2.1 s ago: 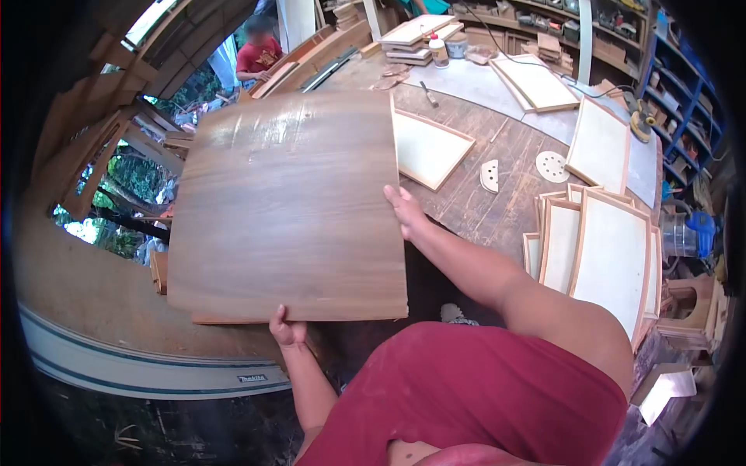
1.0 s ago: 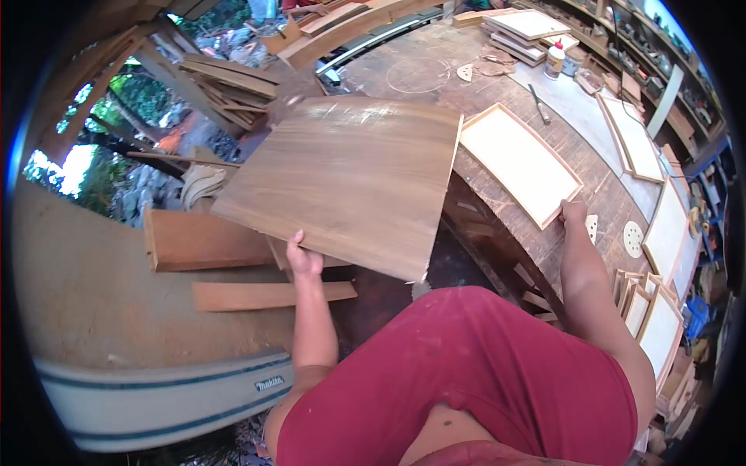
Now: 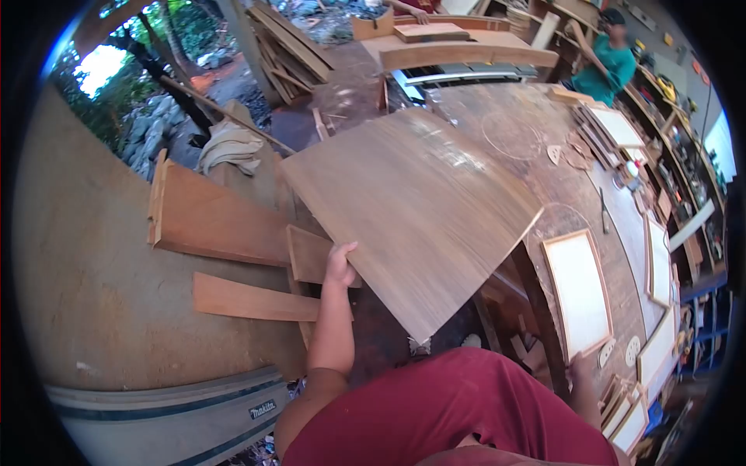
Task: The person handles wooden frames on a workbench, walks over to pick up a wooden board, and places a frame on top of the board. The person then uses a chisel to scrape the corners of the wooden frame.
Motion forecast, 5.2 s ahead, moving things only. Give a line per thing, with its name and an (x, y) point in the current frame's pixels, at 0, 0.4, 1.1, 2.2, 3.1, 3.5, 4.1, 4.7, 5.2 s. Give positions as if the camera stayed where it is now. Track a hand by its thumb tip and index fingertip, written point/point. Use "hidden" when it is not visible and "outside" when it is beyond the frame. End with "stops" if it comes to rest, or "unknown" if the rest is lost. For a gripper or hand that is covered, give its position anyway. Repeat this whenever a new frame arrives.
large brown wood-grain board: (410, 210) (422, 209) (444, 193) (494, 231) (498, 225) (495, 231) (497, 235) (535, 247) (568, 302)
wooden frame with white panel: (578, 294) (569, 293) (567, 226) (580, 275) stops
chisel with wooden handle: (604, 211) (604, 211) (604, 211) (604, 211) (604, 211) (605, 210) (611, 289) (561, 333) (575, 389)
left hand: (352, 240)/(356, 228) (351, 232)/(355, 222) (372, 219)/(381, 202) (453, 270)/(454, 261) (435, 240)/(426, 238) (439, 255)/(426, 257) (436, 242)/(423, 241) (486, 274)/(480, 266) (506, 347)/(504, 347)
right hand: (578, 349)/(573, 358) (557, 344)/(544, 347) (577, 299)/(564, 296) (575, 322)/(584, 318) (604, 282)/(610, 280) (608, 223)/(611, 223) (612, 300)/(608, 298) (547, 345)/(545, 343) (553, 395)/(554, 400)

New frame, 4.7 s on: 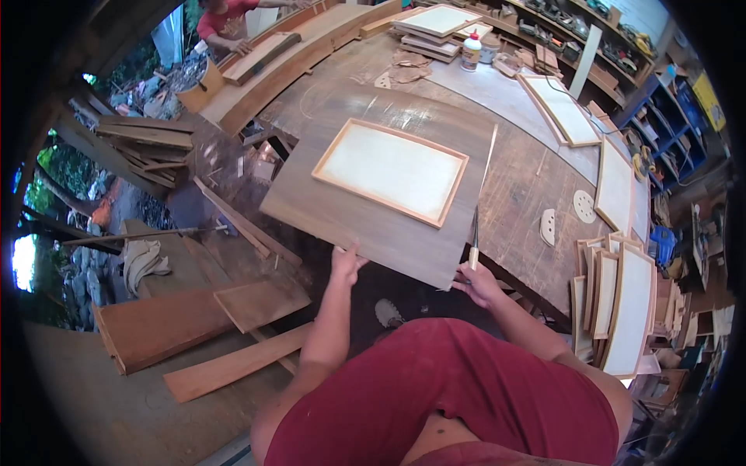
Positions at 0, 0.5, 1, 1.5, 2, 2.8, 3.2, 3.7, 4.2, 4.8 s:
large brown wood-grain board: (387, 184) (429, 203) (443, 177) (452, 186) (448, 186) (439, 186) (446, 187) (440, 191) (443, 189) (453, 185)
chisel with wooden handle: (474, 242) (534, 283) (523, 267) (538, 263) (564, 225) (565, 213) stops
left hand: (357, 237)/(352, 232) (421, 289)/(422, 289) (417, 242)/(418, 244) (404, 237)/(405, 253) (405, 232)/(403, 253) (389, 144)/(382, 138) (365, 133)/(358, 128) (356, 137)/(349, 141) (456, 95)/(453, 97) (471, 77)/(468, 94)
right hand: (462, 263)/(460, 262) (511, 303)/(517, 306) (501, 284)/(505, 287) (519, 276)/(519, 280) (558, 234)/(566, 232) (557, 226)/(571, 222) (501, 283)/(501, 291) (493, 278)/(489, 283) (499, 282)/(490, 287) (498, 282)/(491, 288)

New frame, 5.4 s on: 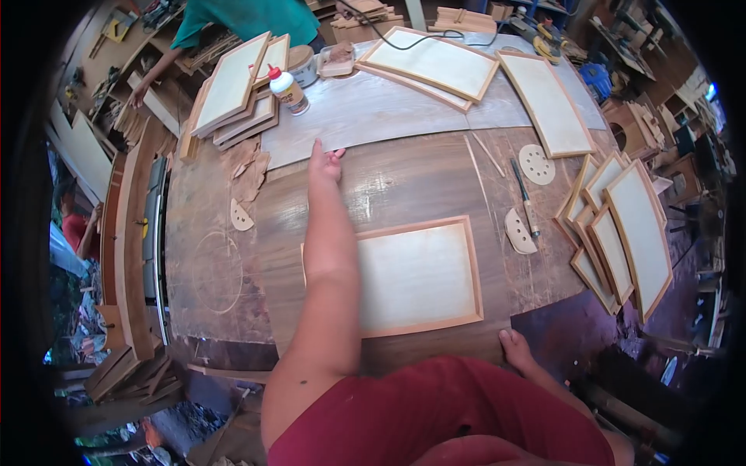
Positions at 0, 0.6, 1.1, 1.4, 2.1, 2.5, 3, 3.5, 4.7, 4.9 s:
large brown wood-grain board: (385, 250) (390, 255) (390, 246) (386, 240) (387, 236) (387, 236) (386, 226) (386, 225) (381, 243) (383, 245)
left hand: (315, 132)/(330, 143) (313, 132)/(326, 141) (312, 132)/(324, 140) (310, 134)/(331, 147) (313, 139)/(329, 147) (399, 166)/(394, 158) (469, 168)/(459, 138) (467, 157)/(453, 127) (322, 212)/(308, 196) (280, 299)/(262, 286)
right hand: (502, 329)/(497, 332) (513, 327)/(507, 330) (502, 324)/(499, 325) (485, 329)/(482, 329) (504, 282)/(511, 291) (486, 122)/(488, 122) (483, 128)/(477, 119) (480, 124)/(477, 119) (488, 330)/(493, 298) (485, 329)/(492, 291)

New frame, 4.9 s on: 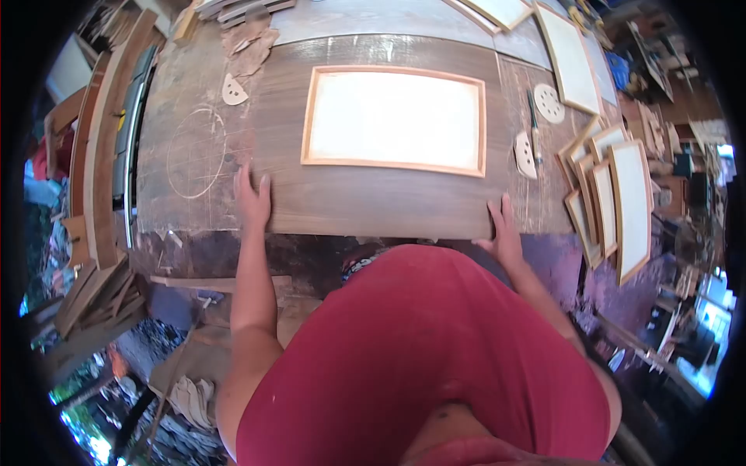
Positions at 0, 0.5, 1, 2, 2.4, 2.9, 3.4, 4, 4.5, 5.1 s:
large brown wood-grain board: (382, 137) (364, 144) (384, 135) stops
wooden frame with white panel: (394, 119) (394, 119) (394, 119) (394, 119) (394, 119) (408, 117) (427, 109) (407, 112) (449, 112) (421, 115)
chisel with wooden handle: (534, 128) (534, 128) (534, 128) (534, 128) (534, 128) (534, 128) (534, 128) (532, 120) (534, 118) (485, 147)
left hand: (266, 175)/(248, 161) (284, 207)/(265, 193) (285, 198)/(264, 189) (283, 201)/(266, 191) (284, 199)/(266, 187) (324, 143)/(308, 128) (318, 142)/(302, 128) (317, 140)/(298, 129) (374, 96)/(363, 95) (348, 133)/(337, 140)
right hand: (477, 239)/(492, 200) (478, 240)/(489, 197) (487, 214)/(492, 192) (484, 238)/(493, 199) (484, 238)/(493, 197) (482, 196)/(499, 167) (468, 129)/(478, 108) (531, 133)/(538, 120) (536, 124)/(539, 114) (492, 155)/(486, 151)

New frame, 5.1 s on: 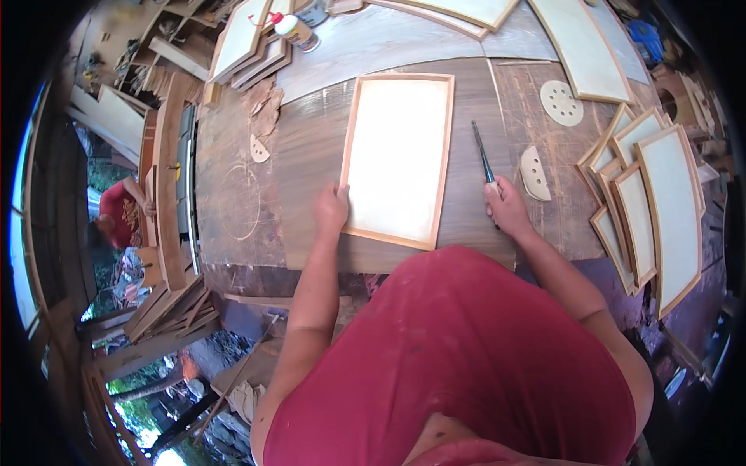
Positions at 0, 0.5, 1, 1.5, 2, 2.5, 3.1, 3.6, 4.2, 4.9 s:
wooden frame with white panel: (399, 158) (394, 163) (415, 164) (404, 157) (394, 159) (398, 153) (395, 150) stops
chisel with wooden handle: (488, 172) (452, 182) (461, 204) (481, 160) (432, 204) (402, 198) (385, 200) (390, 197) (387, 197) (380, 197)
left hand: (346, 183)/(338, 190) (372, 205)/(374, 217) (352, 152)/(330, 150) (340, 171)/(334, 168) (311, 182)/(314, 183) (333, 169)/(323, 152) stops
right hand: (485, 184)/(482, 180) (456, 201)/(454, 194) (467, 219)/(467, 208) (480, 179)/(483, 164) (440, 209)/(433, 198) (402, 191)/(396, 187) (386, 191)/(378, 188) (388, 190)/(383, 188) (381, 189)/(377, 187) (380, 189)/(375, 188)

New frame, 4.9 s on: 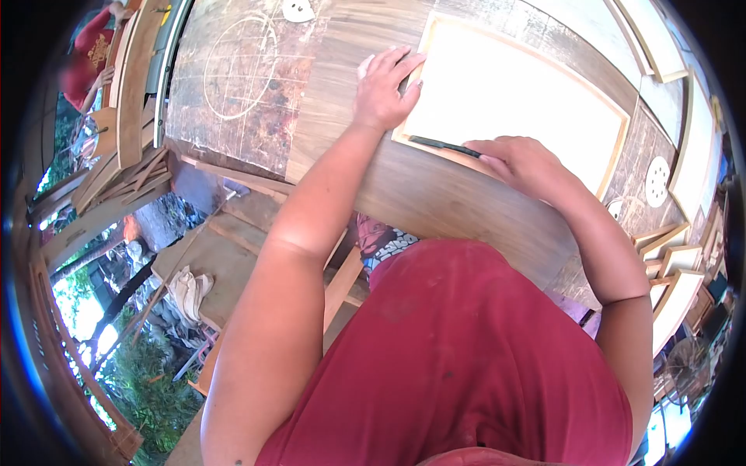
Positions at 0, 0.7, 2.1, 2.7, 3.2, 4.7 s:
chisel with wooden handle: (460, 149) (457, 149) (456, 153) (480, 157) (514, 144) (507, 142)
left hand: (419, 80)/(423, 54) (415, 79)/(423, 55) (414, 80)/(423, 55) (415, 80)/(424, 54) (409, 74)/(416, 50) (402, 143)/(377, 150)
right hand: (487, 158)/(475, 146) (480, 156)/(468, 145) (475, 162)/(465, 148) (499, 170)/(489, 152) (521, 165)/(511, 143) (522, 164)/(512, 140)

